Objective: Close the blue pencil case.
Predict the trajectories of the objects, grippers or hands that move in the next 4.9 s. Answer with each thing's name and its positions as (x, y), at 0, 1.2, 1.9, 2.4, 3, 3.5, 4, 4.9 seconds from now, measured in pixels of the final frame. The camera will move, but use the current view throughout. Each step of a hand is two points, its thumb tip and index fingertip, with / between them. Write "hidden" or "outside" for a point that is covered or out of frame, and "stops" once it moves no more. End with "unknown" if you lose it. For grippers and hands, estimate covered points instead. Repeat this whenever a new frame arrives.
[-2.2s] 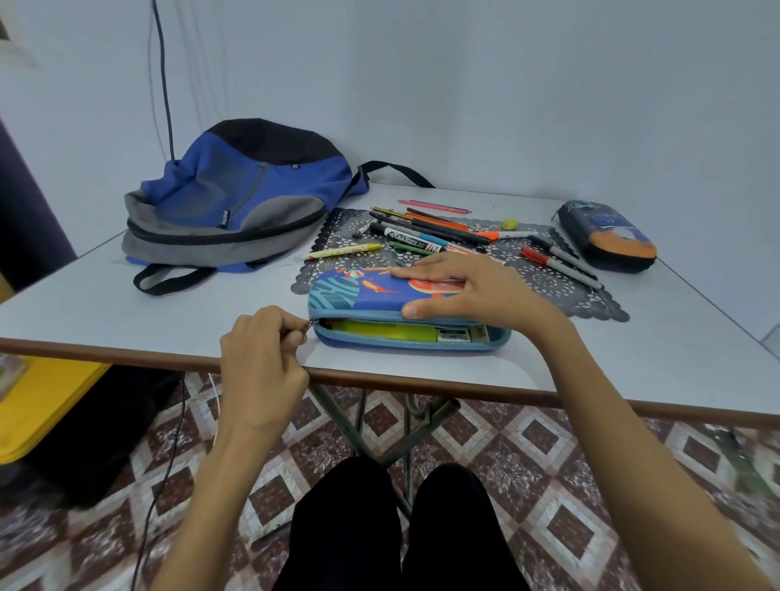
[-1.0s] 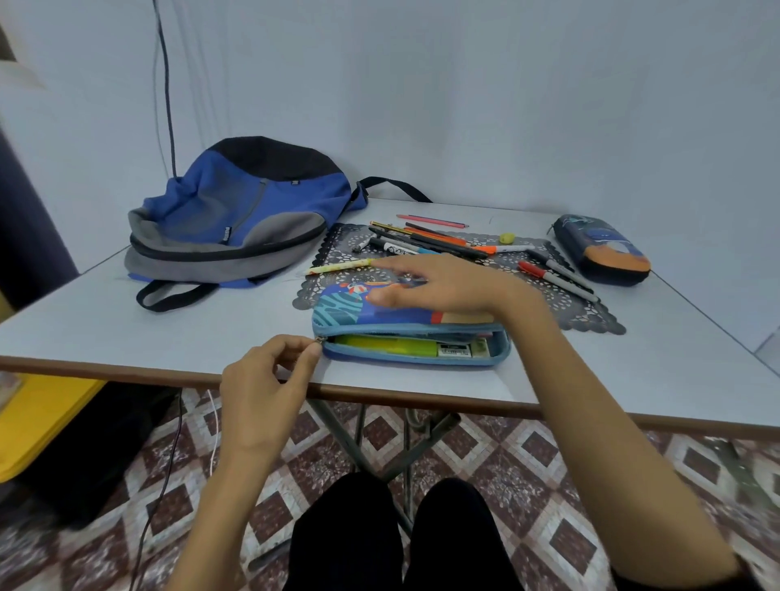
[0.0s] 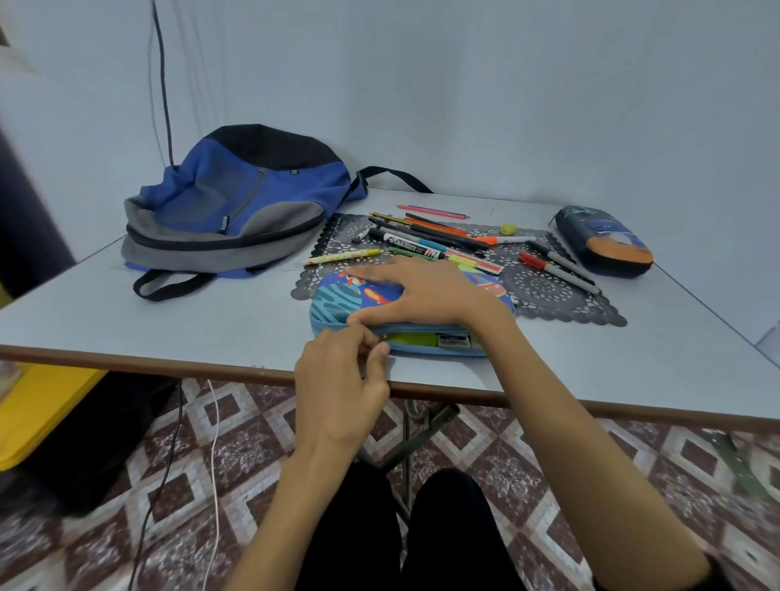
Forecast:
left hand: (381, 341)/(377, 352) (377, 267)/(385, 262) (436, 274)/(443, 262) (435, 275)/(441, 262) (436, 278)/(441, 262) (439, 278)/(444, 262) (438, 280)/(440, 263) (315, 268)/(339, 285)
right hand: (352, 313)/(344, 264) (382, 341)/(389, 349) (400, 341)/(413, 355) (488, 346)/(498, 359) (522, 319)/(523, 328) (491, 271)/(487, 273) (490, 278)/(478, 273) (499, 273)/(472, 276)

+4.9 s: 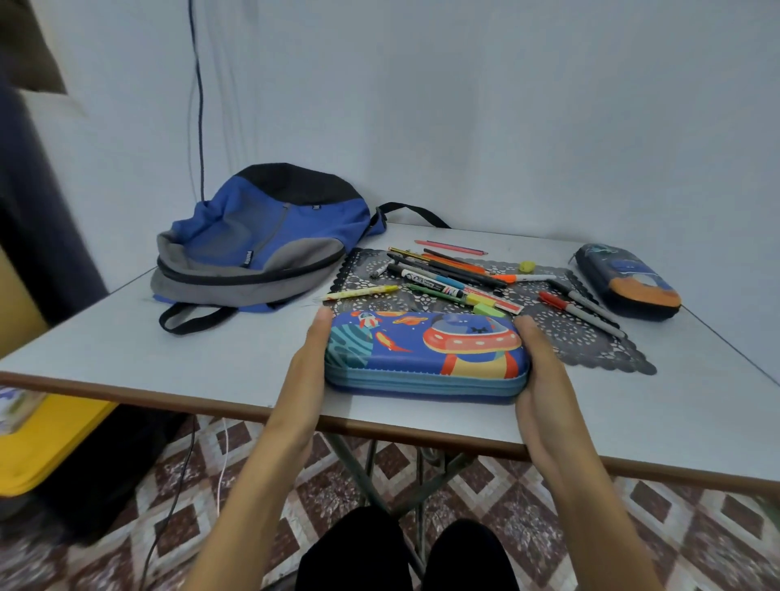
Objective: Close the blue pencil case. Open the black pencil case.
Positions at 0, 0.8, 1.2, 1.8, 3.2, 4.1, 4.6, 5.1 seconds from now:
blue pencil case with spaceship print: (427, 353) (207, 330) (203, 327) (181, 327) stops
black pencil case with dinosaur print: (626, 281) (626, 281) (626, 281) (626, 281) (621, 267) (590, 251) (499, 293) (422, 352)
left hand: (333, 310)/(356, 326) (101, 276)/(129, 297) (97, 279)/(125, 301) (304, 233)/(297, 213) (634, 274)/(624, 271) (561, 237)/(553, 239) (470, 254)/(468, 253) (402, 305)/(409, 307)
right hand: (518, 318)/(490, 318) (252, 303)/(310, 282) (232, 308)/(289, 286) (348, 293)/(405, 264) (615, 291)/(650, 273) (584, 287)/(624, 251) (479, 351)/(526, 303) (467, 350)/(464, 353)

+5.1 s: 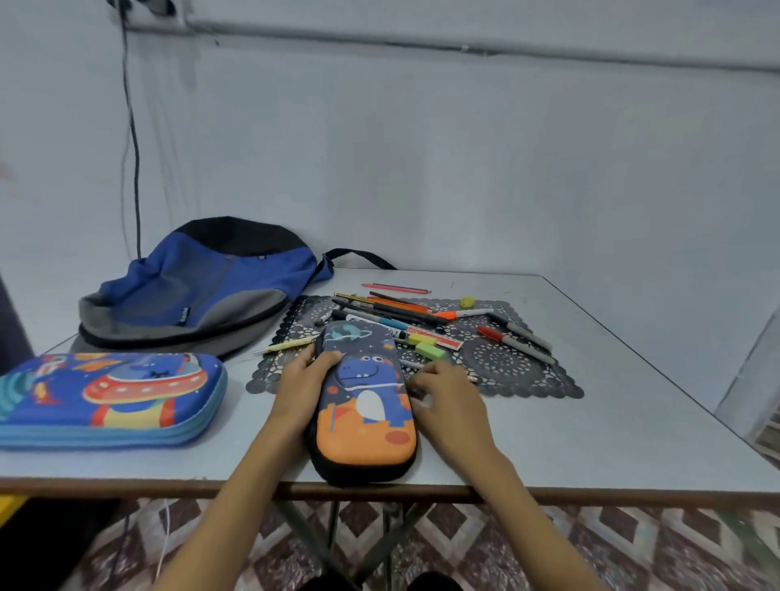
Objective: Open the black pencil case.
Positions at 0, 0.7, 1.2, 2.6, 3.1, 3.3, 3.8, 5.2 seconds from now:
black pencil case with dinosaur print: (363, 400) (381, 404) (376, 414) (381, 407) (393, 411) (388, 409) (386, 407) (381, 407)
left hand: (339, 354)/(346, 355) (355, 357)/(363, 360) (352, 359)/(360, 363) (358, 357)/(361, 368) (355, 355)/(349, 339) (395, 345)/(371, 328) (388, 344)/(364, 325) (388, 344)/(368, 330)
right hand: (408, 392)/(406, 396) (388, 311)/(395, 331) (328, 351)/(342, 340) (395, 326)/(394, 323) (441, 347)/(421, 344) (424, 342)/(420, 340) (414, 340)/(407, 340) (353, 513)/(361, 510)

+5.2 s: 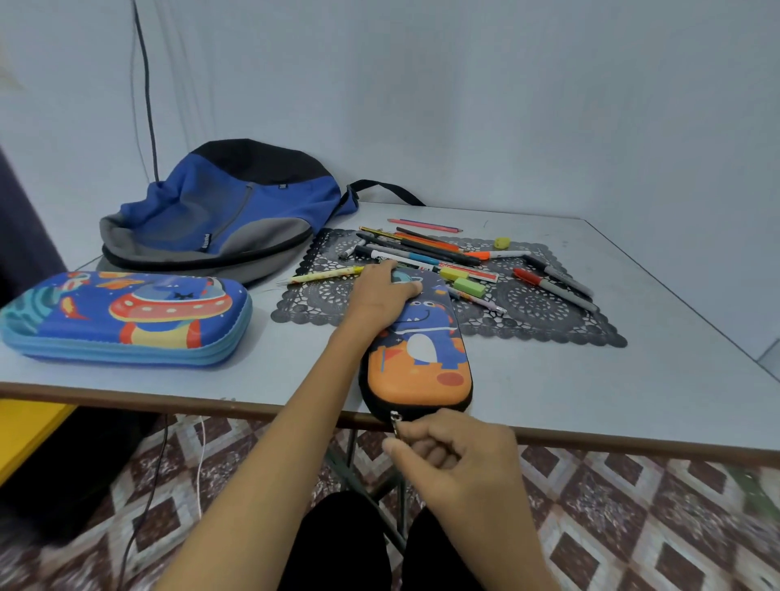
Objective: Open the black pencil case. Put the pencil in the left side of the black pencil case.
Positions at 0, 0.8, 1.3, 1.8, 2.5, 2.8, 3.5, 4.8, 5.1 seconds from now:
left hand: (419, 280)/(397, 265) (380, 395)/(359, 390) (385, 420)/(376, 415) (369, 412)/(364, 414) (349, 382)/(349, 362) (478, 419)/(413, 312) (401, 345)/(375, 292) (335, 377)/(356, 343) (354, 319)/(344, 301)
right hand: (383, 443)/(391, 441) (396, 445)/(405, 346) (401, 426)/(398, 348) (403, 429)/(404, 350) (393, 435)/(414, 328) (463, 323)/(470, 296) (457, 334)/(461, 303) (513, 370)/(501, 344) (529, 301)/(512, 287)

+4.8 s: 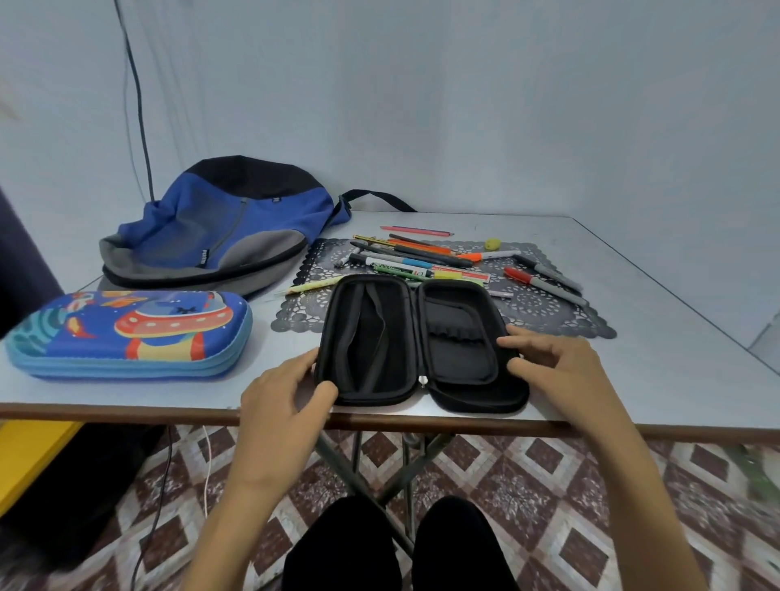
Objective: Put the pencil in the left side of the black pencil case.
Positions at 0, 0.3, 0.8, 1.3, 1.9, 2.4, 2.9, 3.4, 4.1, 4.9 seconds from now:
pale lilac pencil: (495, 294) (495, 294) (484, 248) (378, 288) (342, 327) (327, 364) stops
dark teal pencil: hidden hidden hidden hidden hidden hidden hidden (432, 278) (364, 308) (340, 338)
left hand: (336, 379)/(354, 345) (352, 323)/(341, 307) (361, 326)/(355, 308) (343, 314)/(346, 308) (337, 306)/(338, 289) (333, 308)/(337, 292) (332, 310)/(341, 297) stops
right hand: (508, 365)/(495, 340) (520, 298)/(504, 285) (532, 241)/(530, 233) (404, 247)/(410, 242) (355, 299)/(358, 286) (463, 264)/(460, 270) (471, 285)/(460, 286) (469, 281)/(463, 281) (388, 263)/(384, 265) (436, 275)/(431, 275)

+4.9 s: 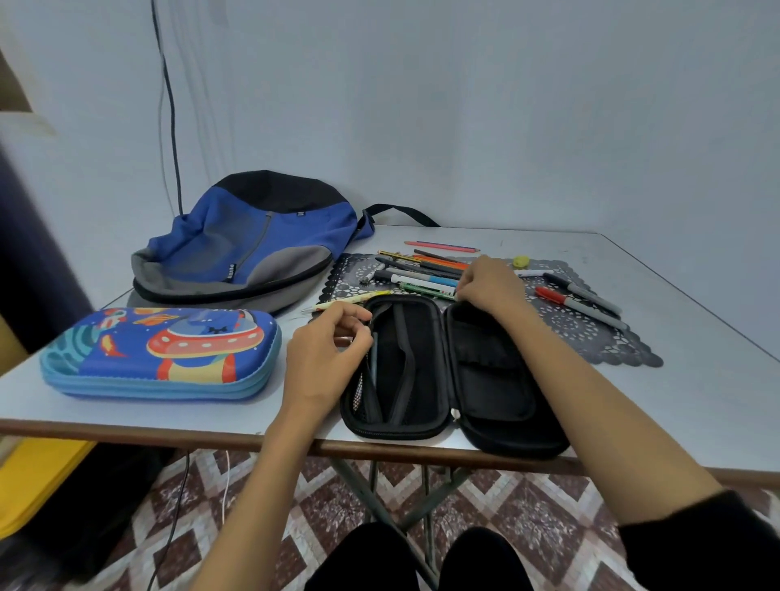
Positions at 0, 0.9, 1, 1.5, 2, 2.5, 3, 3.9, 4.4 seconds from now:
green pencil: (428, 291) (449, 266) (448, 258) (382, 358) (376, 360) stops
yellow and black striped pencil: (406, 257) (406, 257) (406, 257) (406, 257) (406, 257) (406, 257) (406, 257) (425, 252) (420, 264)
right hand: (466, 294)/(460, 294) (470, 234)/(472, 233) (473, 223)/(473, 223) (376, 331)/(381, 317) (378, 341)/(378, 330) (472, 269)/(464, 266) (484, 261)/(476, 263) (461, 258)/(460, 256) (446, 220)/(443, 219)

